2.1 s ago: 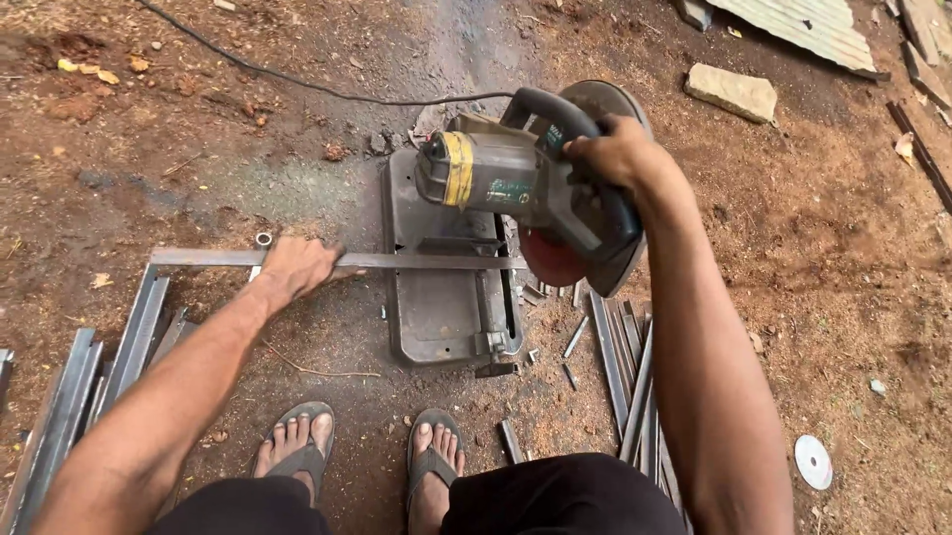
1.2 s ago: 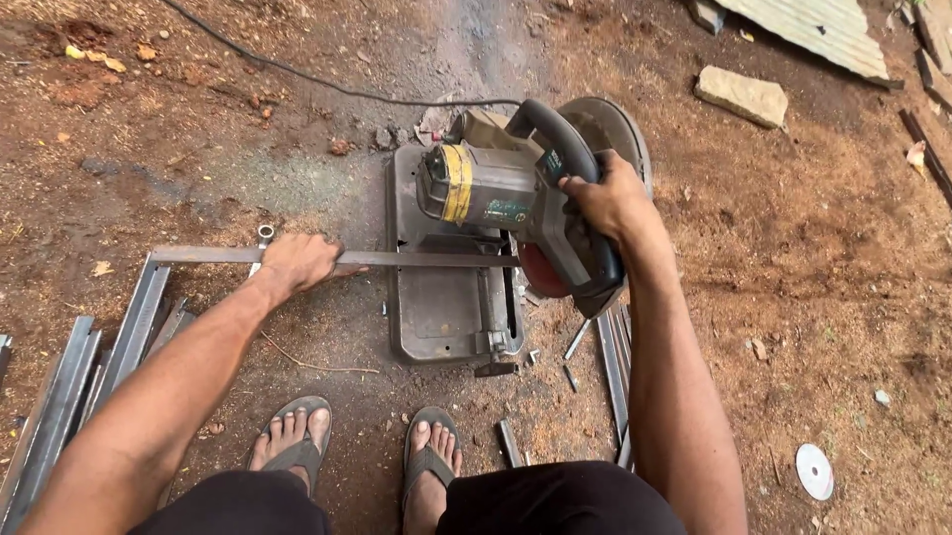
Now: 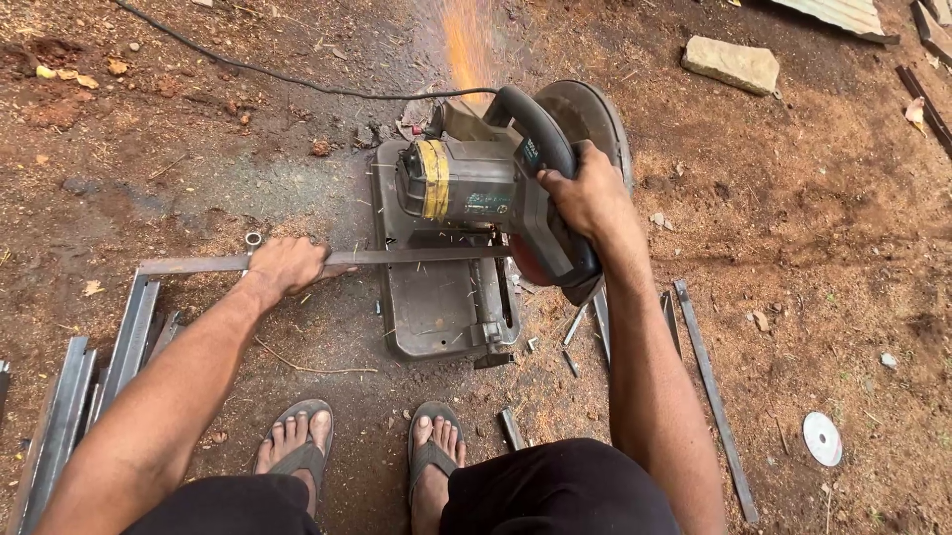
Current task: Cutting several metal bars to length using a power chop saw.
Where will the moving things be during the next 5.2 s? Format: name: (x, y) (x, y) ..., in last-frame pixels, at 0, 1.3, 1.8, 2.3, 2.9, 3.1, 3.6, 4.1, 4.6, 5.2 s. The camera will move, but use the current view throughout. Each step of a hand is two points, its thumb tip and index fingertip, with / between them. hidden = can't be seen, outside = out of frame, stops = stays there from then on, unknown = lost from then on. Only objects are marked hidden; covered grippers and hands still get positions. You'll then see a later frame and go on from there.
power chop saw: (509, 202) (509, 204) (505, 201) (503, 203) (506, 204) (505, 203) (508, 215) (543, 187) (545, 175) (537, 171)
gray metal bar: (324, 260) (326, 258) (322, 257) (322, 257) (325, 258) (326, 259) (324, 275) outside (290, 326) (330, 308)
left hand: (331, 262)/(304, 271) (321, 254)/(305, 268) (321, 248)/(302, 272) (322, 246)/(302, 269) (324, 254)/(304, 268) (325, 255)/(305, 265) (343, 284)/(305, 281) (60, 425)/(28, 426) (336, 298)/(349, 300) (329, 330)/(304, 289)
right hand: (543, 176)/(571, 155) (543, 183)/(570, 162) (539, 181)/(567, 160) (541, 182)/(567, 163) (543, 185)/(569, 166) (543, 183)/(568, 168) (544, 182)/(571, 166) (590, 125)/(587, 101) (589, 114)/(590, 79) (585, 97)/(583, 88)

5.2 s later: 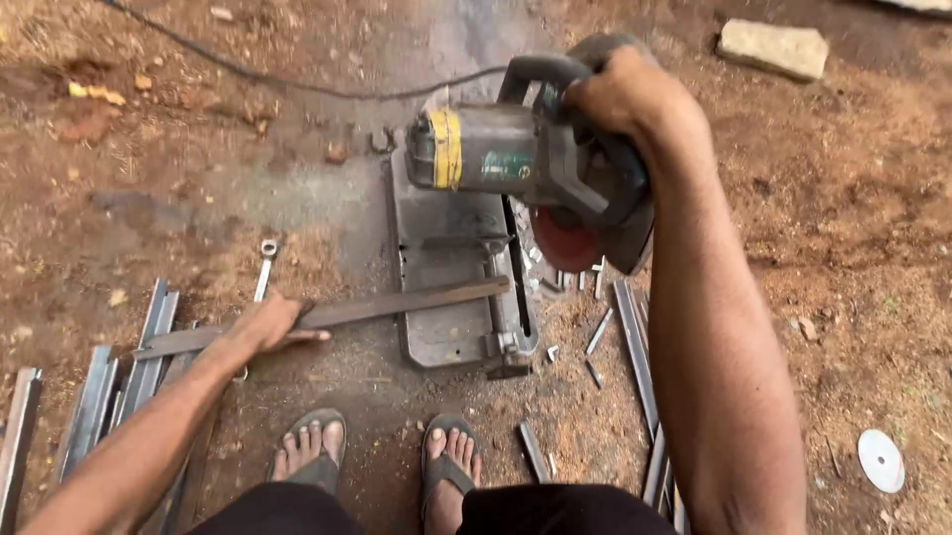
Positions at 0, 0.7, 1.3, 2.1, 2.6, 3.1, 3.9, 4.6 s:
power chop saw: (524, 175) (517, 192) (516, 192) (511, 196) stops
gray metal bar: (324, 317) (334, 253) stops
left hand: (323, 339)/(298, 297) (337, 252)/(333, 227) (332, 257)/(331, 233) (335, 256)/(324, 235) stops
right hand: (571, 96)/(571, 86) (545, 159)/(564, 137) (543, 165)/(569, 141) (539, 168)/(568, 144) (535, 172)/(564, 148) (535, 174)/(563, 150) stops

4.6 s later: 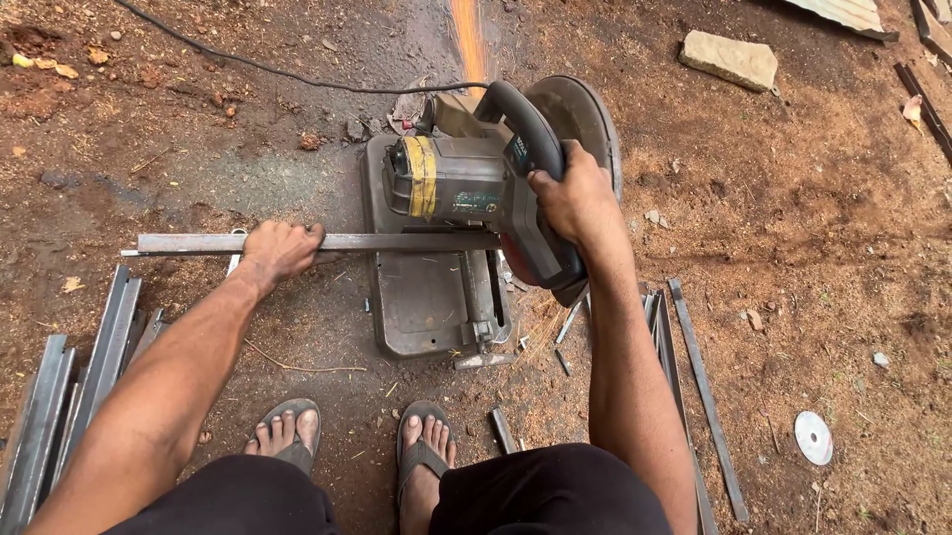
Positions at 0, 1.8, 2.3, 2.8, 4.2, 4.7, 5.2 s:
power chop saw: (498, 198) (517, 160) (496, 115) (496, 115) (540, 125) (499, 201) (501, 202)
gray metal bar: (320, 242) (223, 365) (145, 386) (47, 414) stops
rusty metal bar: hidden hidden hidden (617, 407) (303, 260) (300, 255) (300, 250)
left hand: (325, 254)/(307, 232) (235, 380)/(210, 370) unknown
right hand: (534, 177)/(558, 157) (598, 152)/(638, 86) (637, 411)/(660, 423) (630, 445)/(601, 466) (545, 14)/(601, 5) (513, 163)/(541, 145) (504, 180)/(546, 159)

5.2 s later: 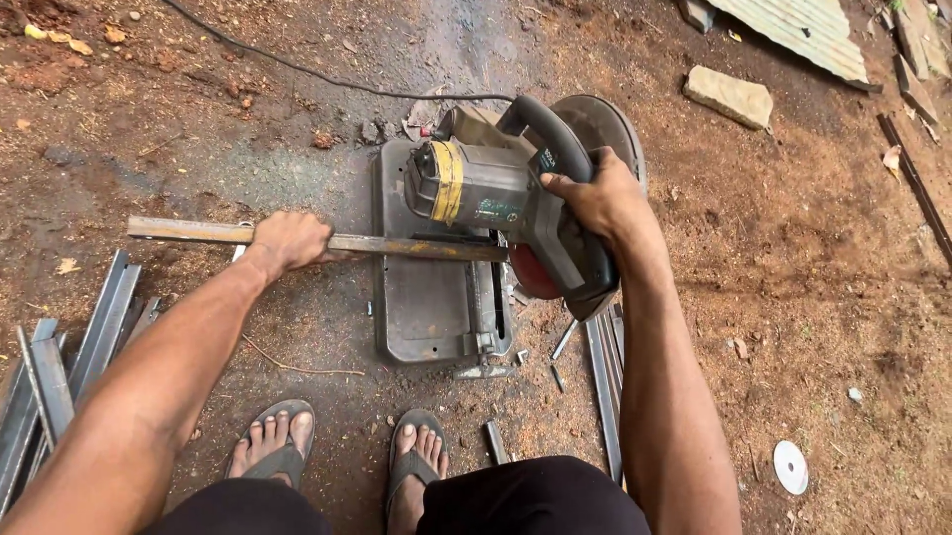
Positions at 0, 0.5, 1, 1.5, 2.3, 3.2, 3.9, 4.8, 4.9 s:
power chop saw: (518, 208) (513, 208) (510, 209) (509, 210) (507, 211) (506, 214) (508, 213) (535, 189) (538, 192)
rusty metal bar: (320, 241) (317, 240) (317, 240) (318, 243) (317, 240) (316, 246) (320, 244) (13, 330) (91, 311)
left hand: (346, 258)/(302, 249) (341, 256)/(303, 249) (343, 261)/(304, 249) (341, 256)/(307, 244) (344, 259)/(305, 245) (335, 252)/(303, 249) (340, 259)/(302, 252) (84, 352)/(59, 339) (168, 323)/(130, 317)
right hand: (544, 180)/(582, 164) (542, 184)/(578, 167) (544, 189)/(578, 172) (547, 186)/(577, 171) (547, 192)/(575, 179) (545, 195)/(575, 183) (546, 199)/(576, 183) (592, 116)/(600, 126) (595, 116)/(603, 121)

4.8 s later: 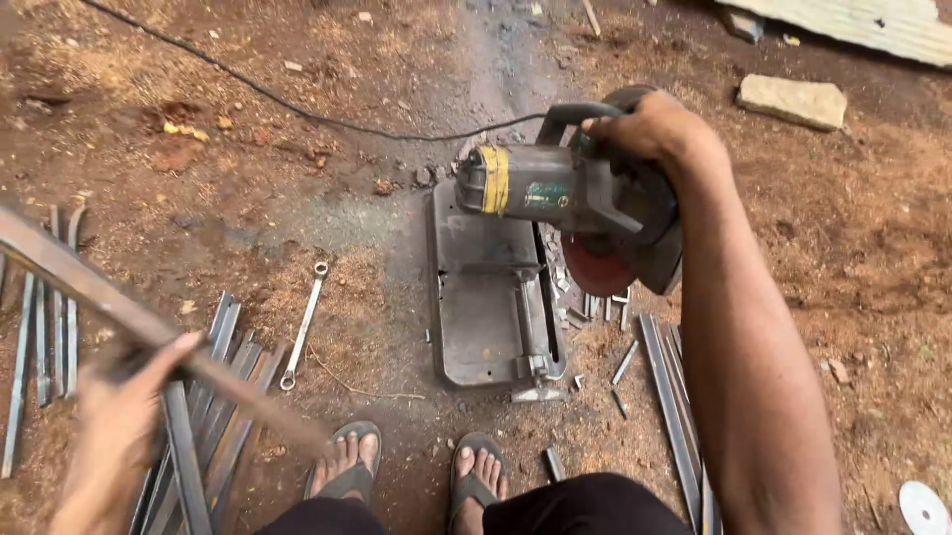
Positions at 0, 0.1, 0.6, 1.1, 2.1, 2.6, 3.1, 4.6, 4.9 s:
power chop saw: (562, 205) (565, 206) (554, 190) (542, 193) (540, 208) (539, 211) (542, 213) (537, 216) (535, 216)
rusty metal bar: (146, 327) (197, 315) (386, 314) (388, 298) (385, 272) stops
left hand: (191, 344)/(174, 337) (250, 323)/(224, 323) (412, 321)/(388, 320) (373, 288)/(392, 275) (385, 266)/(391, 257) (384, 277)/(384, 270) (385, 271)/(375, 281) (389, 270)/(373, 281) (393, 275)/(374, 280)
right hand: (586, 127)/(599, 135) (589, 126)/(600, 130) (571, 116)/(582, 115) (568, 131)/(579, 128) (563, 181)/(593, 166) (557, 182)/(596, 167) (565, 180)/(586, 173) (560, 193)/(592, 178) (553, 191)/(585, 178)

